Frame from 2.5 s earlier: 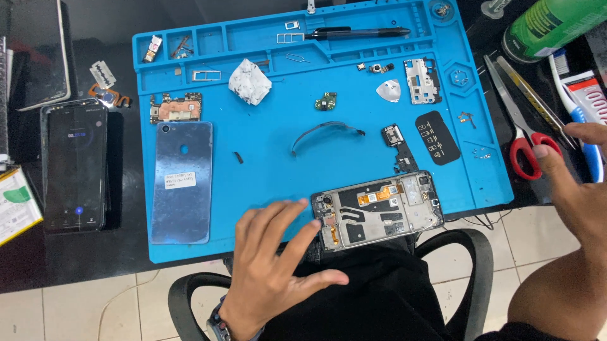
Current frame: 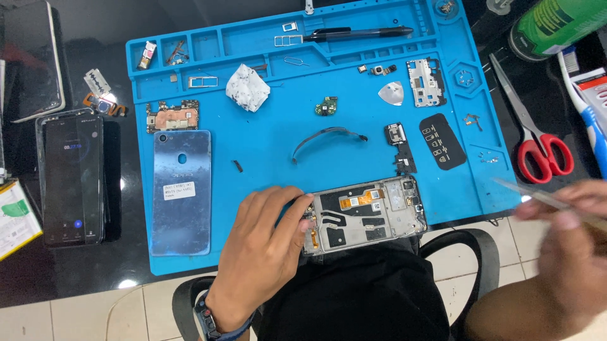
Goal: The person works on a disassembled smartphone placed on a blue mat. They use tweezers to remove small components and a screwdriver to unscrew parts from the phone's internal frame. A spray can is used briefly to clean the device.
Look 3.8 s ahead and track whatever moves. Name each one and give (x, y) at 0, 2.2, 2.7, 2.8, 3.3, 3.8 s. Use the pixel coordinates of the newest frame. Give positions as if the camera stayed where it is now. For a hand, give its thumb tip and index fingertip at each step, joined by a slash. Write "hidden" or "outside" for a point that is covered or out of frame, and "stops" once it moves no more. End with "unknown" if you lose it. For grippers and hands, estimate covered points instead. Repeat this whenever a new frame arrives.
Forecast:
metal tweezers with yellow markings: (563, 206) hidden hidden hidden hidden (477, 326)
green spray can: (556, 26) (556, 26) (556, 26) (546, 68) (492, 304) (426, 296)
left hand: (309, 223)/(311, 198) (336, 259)/(310, 198) (338, 260)/(311, 200) (338, 261)/(310, 201) (333, 261)/(307, 209) (333, 261)/(308, 203)

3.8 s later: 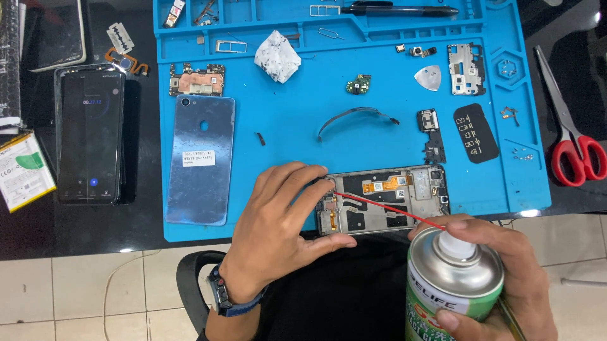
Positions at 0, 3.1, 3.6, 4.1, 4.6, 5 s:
metal tweezers with yellow markings: (512, 320) hidden (418, 272) (405, 263) (406, 262) (421, 254)
green spray can: (453, 287) (571, 43) stops
left hand: (356, 245)/(335, 184) (361, 250)/(335, 170) (355, 239)/(336, 190) (352, 237)/(332, 203) stops

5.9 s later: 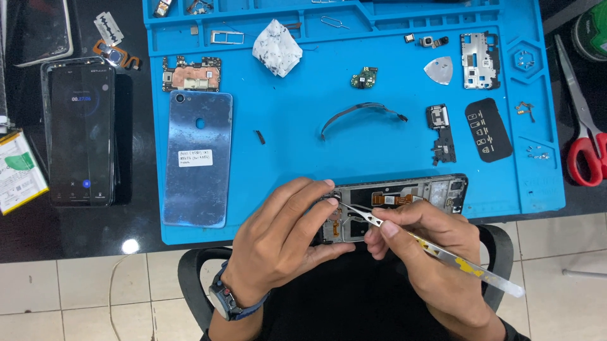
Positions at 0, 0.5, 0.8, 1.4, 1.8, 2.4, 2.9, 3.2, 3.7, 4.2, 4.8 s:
metal tweezers with yellow markings: (432, 249) (435, 270) (418, 265) (415, 261) (410, 266) (389, 267) (381, 269) (382, 270) (410, 264) (386, 266) (395, 266)
left hand: (357, 248)/(333, 200) (365, 252)/(337, 187) stops
right hand: (382, 223)/(374, 215) (382, 242)/(381, 223) (365, 240)/(363, 224) (359, 233)/(361, 224) (358, 238)/(363, 229) (353, 239)/(360, 240) (349, 242)/(356, 239) (350, 237)/(359, 242) (358, 230)/(358, 224) (354, 245)/(356, 233) (355, 243)/(359, 233)

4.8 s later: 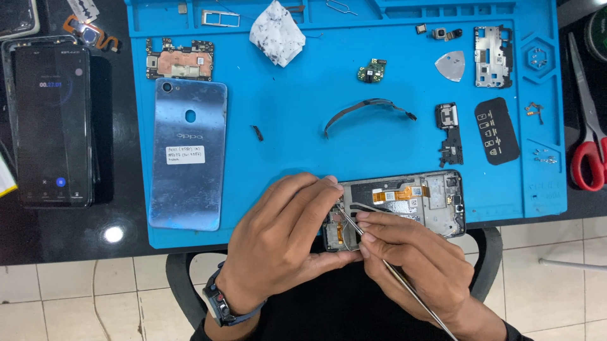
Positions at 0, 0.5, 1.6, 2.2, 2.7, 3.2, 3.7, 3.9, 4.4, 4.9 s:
metal tweezers with yellow markings: (399, 278) (395, 277) (398, 278) (414, 278) (435, 254) (433, 259) (404, 277) (393, 275) (409, 272) (394, 269)
right hand: (357, 251)/(362, 241) (355, 243)/(362, 241) (358, 241)/(366, 233) (359, 240)/(365, 227) (370, 221)/(369, 216) (367, 222)/(365, 216) (355, 238)/(363, 228) (350, 243)/(361, 235) (359, 240)/(370, 239) (356, 237)/(371, 248)

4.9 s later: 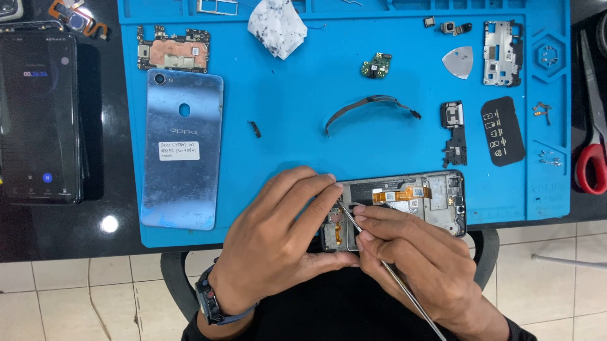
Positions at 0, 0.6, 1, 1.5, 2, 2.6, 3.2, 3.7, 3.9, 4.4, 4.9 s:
metal tweezers with yellow markings: (394, 275) (383, 275) (383, 276) (381, 279) (385, 282) (399, 278) (459, 297) (479, 334) outside outside outside
left hand: (361, 264)/(339, 188) (360, 258)/(342, 188) (359, 253)/(342, 188) (357, 249)/(343, 188) (359, 258)/(341, 189) (361, 274)/(341, 186) (348, 209)/(345, 202) (385, 293)/(387, 286) (380, 305)/(390, 296) (382, 312)/(393, 298) (371, 309)/(386, 300)
right hand: (355, 241)/(371, 252) (351, 244)/(359, 244) (347, 243)/(355, 241) (344, 242)/(353, 242) (349, 246)/(360, 244) (365, 252)/(377, 253) (420, 267)/(441, 276) (389, 305)/(431, 310) (382, 301)/(412, 327) (387, 304)/(404, 325) (385, 295)/(402, 321)

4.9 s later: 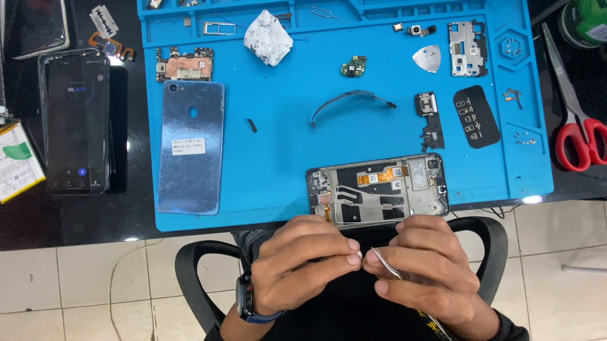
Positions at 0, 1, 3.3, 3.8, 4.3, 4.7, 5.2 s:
metal tweezers with yellow markings: (406, 289) (460, 279) (602, 97) stops
small round vibration motor: hidden hidden (275, 188) (283, 194) (301, 209) stops
blue and yellow screwdriver: hidden hidden hidden hidden hidden (363, 291) (346, 285)
left hand: (346, 263)/(360, 255) (322, 223)/(307, 231) (280, 196)/(259, 203) (285, 205)/(268, 211) (297, 222)/(279, 220) (308, 223)/(284, 226) (309, 220)/(280, 228)
right hand: (367, 263)/(379, 281) (422, 238)/(436, 241) outside unknown

